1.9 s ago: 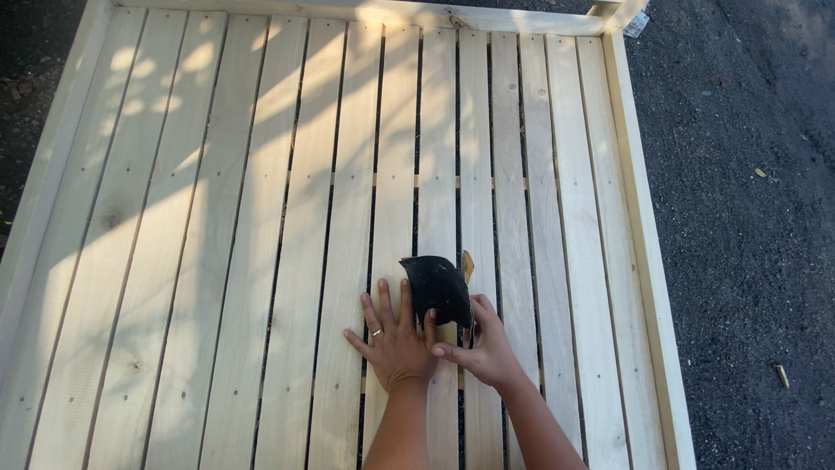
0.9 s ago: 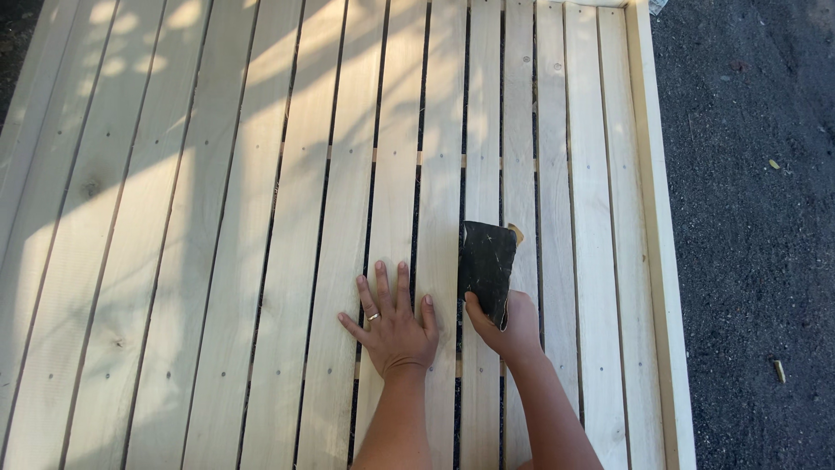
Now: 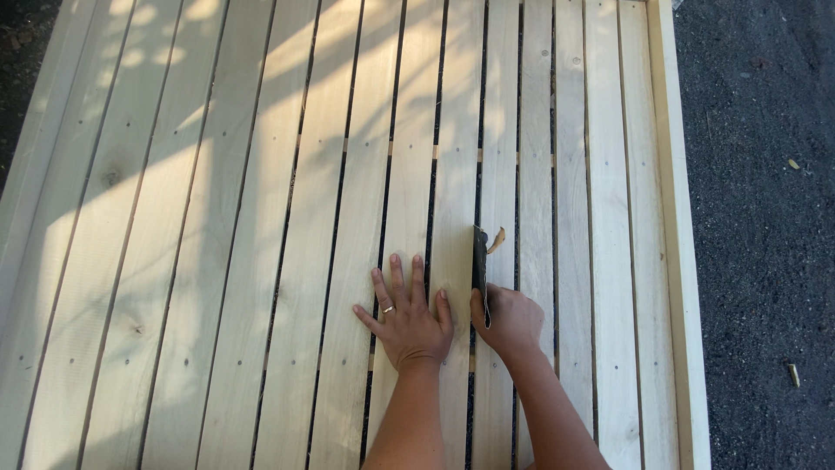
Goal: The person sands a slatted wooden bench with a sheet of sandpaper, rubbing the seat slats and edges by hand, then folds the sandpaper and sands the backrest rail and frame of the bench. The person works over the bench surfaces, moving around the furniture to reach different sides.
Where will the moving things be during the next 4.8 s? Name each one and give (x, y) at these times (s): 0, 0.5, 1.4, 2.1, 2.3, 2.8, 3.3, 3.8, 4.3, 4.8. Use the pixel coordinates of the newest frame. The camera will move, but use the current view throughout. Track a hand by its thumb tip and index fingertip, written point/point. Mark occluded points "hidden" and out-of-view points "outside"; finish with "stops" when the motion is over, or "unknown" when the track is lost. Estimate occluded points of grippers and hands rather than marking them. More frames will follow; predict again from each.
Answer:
black sandpaper sheet with tan backing: (480, 268) (482, 263) (518, 261) (504, 275) (492, 265) (486, 269) (491, 277) (484, 287) (576, 248) (498, 277)
right hand: (478, 299)/(489, 319) (478, 292)/(487, 310) (500, 284)/(511, 303) (477, 300)/(486, 307) (477, 291)/(485, 306) (477, 296)/(482, 305) (478, 296)/(486, 311) (474, 303)/(480, 310) (534, 260)/(539, 255) (493, 315)/(520, 302)

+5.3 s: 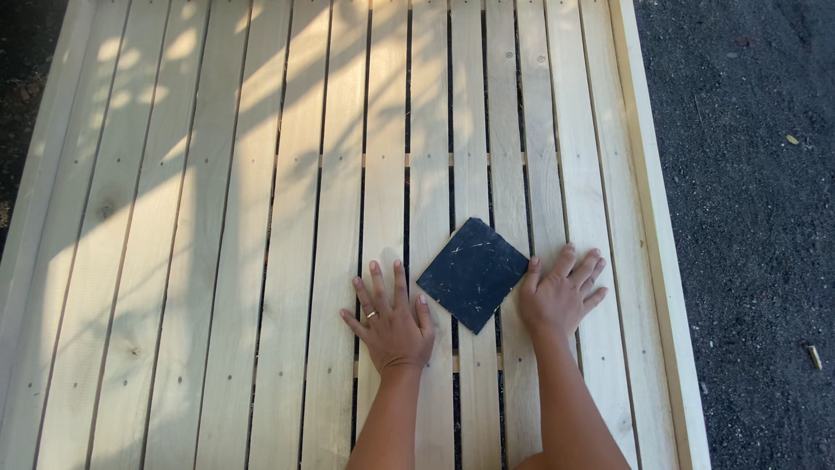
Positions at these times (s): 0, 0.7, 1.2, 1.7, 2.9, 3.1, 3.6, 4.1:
black sandpaper sheet with tan backing: (472, 274) (472, 274) (472, 274) (472, 274) (499, 302) (498, 214) (517, 264) (544, 174)
left hand: (424, 300)/(403, 264) (444, 290)/(426, 251) (436, 284)/(411, 240) (402, 280)/(385, 245) (425, 267)/(405, 233) (428, 269)/(405, 236) (424, 269)/(404, 234) (420, 274)/(399, 240)
right hand: (539, 262)/(574, 246) (530, 263)/(569, 248) (522, 269)/(564, 252) (517, 271)/(558, 254) (478, 326)/(480, 281) (473, 240)/(481, 199) (495, 288)/(503, 245) (517, 194)/(532, 157)

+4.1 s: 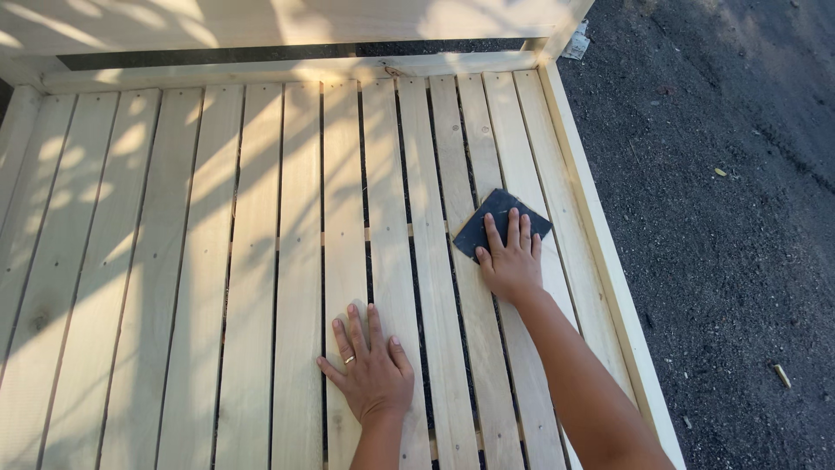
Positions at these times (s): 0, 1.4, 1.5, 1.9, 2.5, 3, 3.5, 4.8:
black sandpaper sheet with tan backing: (501, 228) (526, 321) (528, 322) (294, 391) outside (205, 411) (261, 337) hidden
left hand: (391, 341)/(367, 307) (399, 334)/(370, 301) (396, 333)/(378, 311) (287, 348)/(295, 326) (107, 375)/(204, 318) (166, 292)/(234, 268) (126, 222)/(202, 223) unknown
right hand: (478, 250)/(487, 214) (489, 335)/(506, 299) (491, 333)/(502, 306) (342, 320)/(343, 297) (243, 446)/(301, 307) (347, 392)/(392, 253) (315, 282)/(273, 246) unknown

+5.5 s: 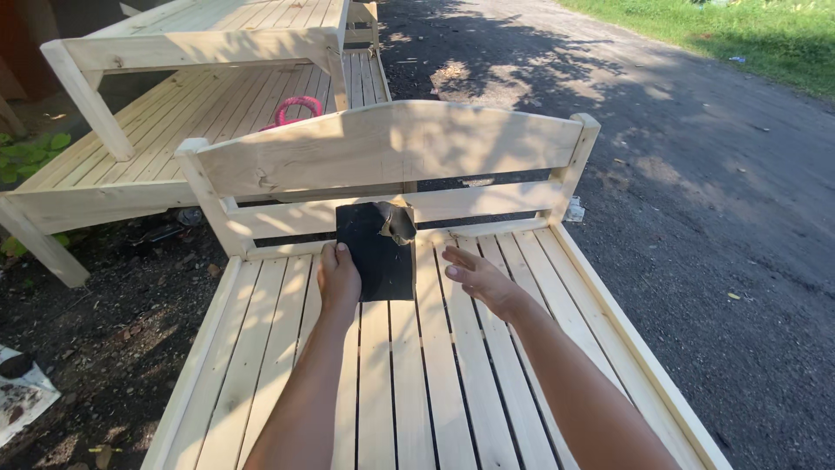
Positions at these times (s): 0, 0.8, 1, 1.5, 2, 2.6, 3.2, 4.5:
black sandpaper sheet with tan backing: (377, 251) (422, 182) (447, 171) (433, 118) (476, 144) (517, 152) (452, 150) (455, 108)
left hand: (341, 231)/(348, 244) (391, 163)/(393, 178) (370, 173)/(369, 179) (368, 153)/(365, 144) (360, 143)/(359, 142) (382, 141)/(379, 150) (382, 145)/(378, 144) (421, 85)/(429, 102)
right hand: (427, 270)/(440, 237) (433, 160)/(417, 172) (456, 145)/(453, 152) (423, 131)/(422, 100) (465, 156)/(460, 125) (497, 164)/(498, 146) (445, 161)/(446, 144) (479, 89)/(461, 100)

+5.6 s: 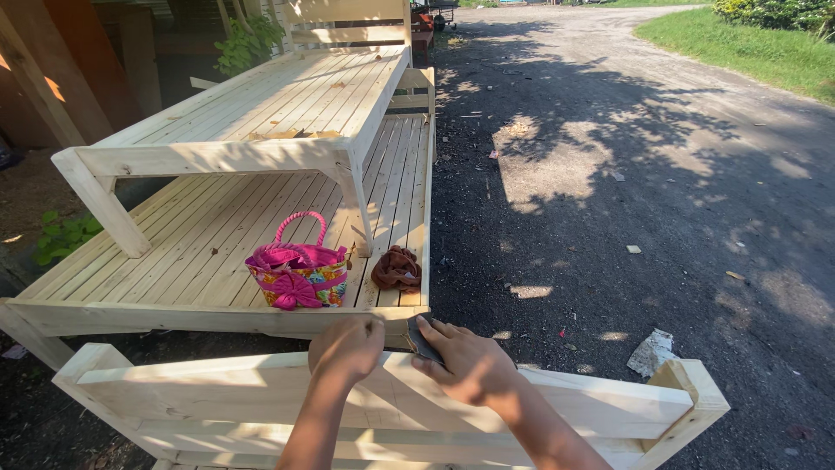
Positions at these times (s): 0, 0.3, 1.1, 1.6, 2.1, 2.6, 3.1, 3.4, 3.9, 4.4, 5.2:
black sandpaper sheet with tan backing: (425, 339) (472, 367) (465, 363) (465, 370) (464, 368) (466, 369) (474, 373) (453, 357) (468, 360) (526, 377) (612, 382)
right hand: (426, 368)/(431, 320) (438, 408)/(441, 341) (472, 398)/(441, 365) (489, 429)/(479, 381) (474, 393)/(465, 348) (464, 414)/(459, 353) (468, 409)/(470, 356) (465, 393)/(448, 342) (471, 399)/(450, 342) (549, 401)/(528, 349) (605, 409)/(599, 356)

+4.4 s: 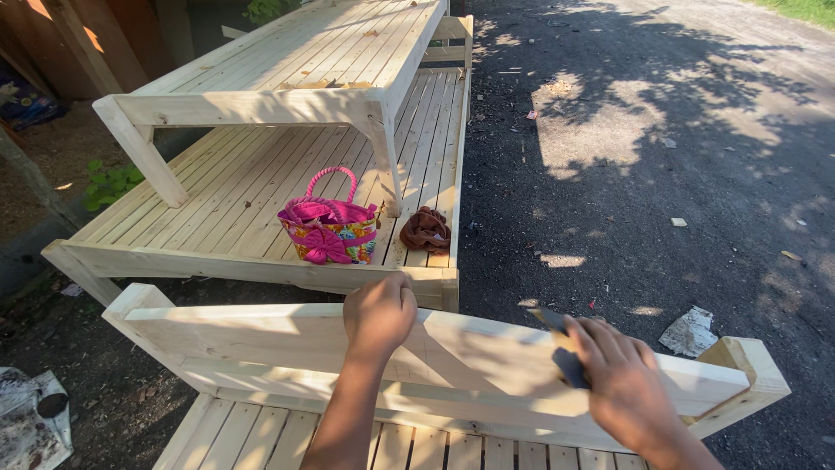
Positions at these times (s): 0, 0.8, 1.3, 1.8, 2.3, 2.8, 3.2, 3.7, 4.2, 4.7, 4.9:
black sandpaper sheet with tan backing: (564, 345) (657, 356) (623, 353) (470, 329) (532, 355) (557, 360) (353, 336) (539, 362) (500, 345) (455, 338) (509, 349)
left hand: (402, 288)/(404, 291) (400, 289)/(401, 292) (397, 294)/(398, 301) (398, 289)/(398, 292) (338, 289)/(344, 296) (333, 292)/(338, 297) (334, 290)/(338, 299) (340, 291)/(345, 300) (337, 287)/(342, 295) (338, 289)/(341, 296) (342, 293)/(342, 300)
right hand: (588, 371)/(568, 316) (647, 383)/(645, 329) (622, 389)/(610, 328) (484, 386)/(475, 319) (526, 375)/(528, 321) (547, 366)/(555, 340) (366, 337)/(381, 320) (532, 369)/(536, 335) (493, 346)/(503, 331) (463, 342)/(467, 317) (494, 353)/(507, 327)

